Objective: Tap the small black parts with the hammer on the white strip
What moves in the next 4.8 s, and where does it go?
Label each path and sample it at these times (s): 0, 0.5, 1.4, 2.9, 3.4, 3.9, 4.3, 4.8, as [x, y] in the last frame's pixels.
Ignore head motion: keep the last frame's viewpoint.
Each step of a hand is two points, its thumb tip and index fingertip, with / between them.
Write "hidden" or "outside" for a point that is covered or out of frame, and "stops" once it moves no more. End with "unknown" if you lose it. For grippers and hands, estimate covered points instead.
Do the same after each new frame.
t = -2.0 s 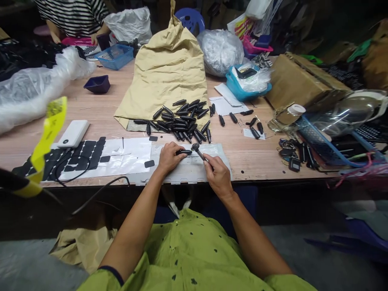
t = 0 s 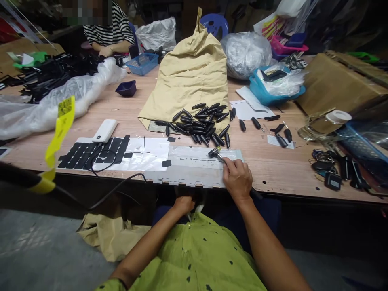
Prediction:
small black plastic part: hidden [195, 136] [195, 154] [199, 154] [197, 189] hidden hidden hidden
small black plastic part: hidden hidden hidden hidden hidden hidden [194, 136] [198, 152]

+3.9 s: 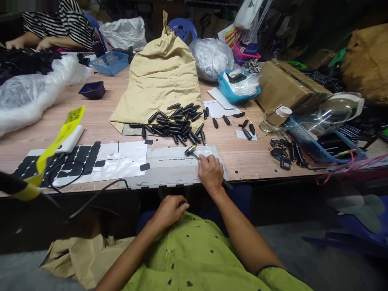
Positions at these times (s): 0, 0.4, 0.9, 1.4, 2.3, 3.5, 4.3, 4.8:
small metal hammer: [196, 156] [195, 156] [196, 155] [194, 156] [206, 154] [203, 154] [206, 154] [194, 153]
small black plastic part: hidden [174, 138] [179, 152] [181, 153] [182, 150] hidden hidden hidden
small black plastic part: hidden hidden hidden hidden hidden [178, 137] [180, 151] [180, 151]
left hand: [185, 203]/[187, 204] [176, 139]/[174, 140] [176, 155]/[177, 153] [178, 155]/[179, 153] [177, 155]/[179, 155] [183, 138]/[178, 142] [180, 153]/[179, 151] [181, 154]/[181, 151]
right hand: [200, 161]/[199, 157] [200, 161]/[198, 156] [202, 160]/[199, 155] [197, 161]/[192, 155] [211, 159]/[208, 155] [208, 159]/[205, 155] [209, 159]/[205, 152] [198, 159]/[192, 153]

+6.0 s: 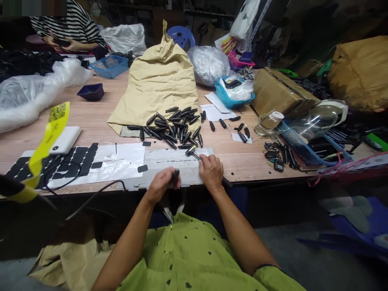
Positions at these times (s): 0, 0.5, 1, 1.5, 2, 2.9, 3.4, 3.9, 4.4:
small metal hammer: [196, 156] [197, 156] [196, 156] [196, 156] [188, 159] [196, 158] [191, 161] [193, 159] [198, 155]
small black plastic part: [171, 144] [171, 144] [169, 147] [177, 155] [176, 154] [177, 155] [173, 173] hidden hidden
right hand: [201, 161]/[199, 156] [201, 161]/[199, 157] [201, 161]/[199, 157] [202, 161]/[199, 156] [193, 163]/[187, 159] [199, 162]/[195, 158] [196, 165]/[194, 161] [198, 163]/[195, 160] [200, 158]/[198, 160]

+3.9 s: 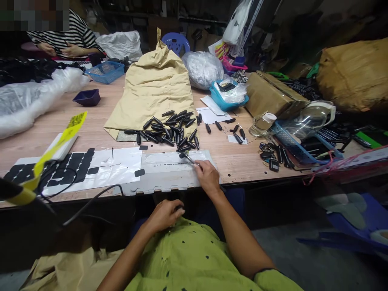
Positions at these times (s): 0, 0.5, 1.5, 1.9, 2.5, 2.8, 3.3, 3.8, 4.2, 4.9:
small black plastic part: [184, 149] [185, 148] [179, 157] [177, 158] [179, 156] [175, 152] [171, 164] hidden hidden hidden
small black plastic part: hidden hidden hidden hidden hidden hidden [168, 142] [168, 142] [168, 142] [174, 152]
left hand: [183, 208]/[183, 208] [182, 151]/[184, 150] [178, 160]/[178, 158] [178, 160]/[178, 158] [177, 157]/[177, 158] [170, 152]/[172, 160] [171, 167]/[173, 170] [171, 206]/[174, 204] [179, 212]/[182, 208] [174, 154]/[175, 151]

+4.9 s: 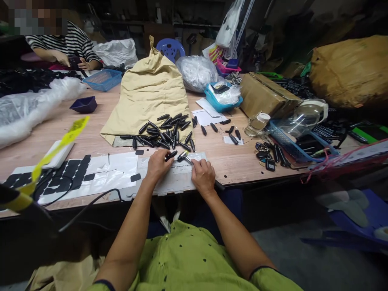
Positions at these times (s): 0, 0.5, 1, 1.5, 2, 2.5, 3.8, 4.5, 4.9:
small black plastic part: [171, 155] [171, 161] [171, 161] [173, 162] [179, 205] hidden hidden hidden hidden
small black plastic part: hidden hidden hidden [162, 148] [162, 148] [162, 148] [172, 162] stops
left hand: [171, 157]/[172, 154] [171, 163]/[172, 159] [173, 163]/[174, 159] [173, 164]/[174, 161] [178, 202]/[181, 202] [175, 212]/[179, 210] [171, 164]/[171, 161] stops
right hand: [194, 167]/[191, 161] [193, 166]/[187, 160] [189, 168]/[183, 163] [194, 165]/[189, 159] [196, 164]/[193, 159] [196, 164]/[193, 158] [196, 163]/[192, 157] [190, 169]/[185, 164] [191, 167]/[185, 161]

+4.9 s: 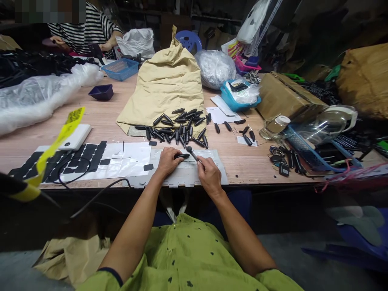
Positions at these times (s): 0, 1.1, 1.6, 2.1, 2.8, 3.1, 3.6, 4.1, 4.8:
small black plastic part: hidden [181, 142] [180, 139] [181, 156] [180, 156] [180, 156] [183, 154] [182, 155] hidden
left hand: [181, 158]/[182, 156] [188, 205]/[181, 208] [185, 139]/[180, 144] [181, 158]/[181, 156] [182, 158]/[183, 156] [182, 158]/[182, 157] [179, 153]/[181, 157] [178, 155]/[179, 164] [191, 201]/[192, 203]
right hand: [199, 163]/[194, 157] [206, 162]/[203, 157] [205, 163]/[203, 157] [206, 162]/[204, 156] [198, 166]/[193, 160] [194, 166]/[188, 160] [206, 162]/[203, 158] stops

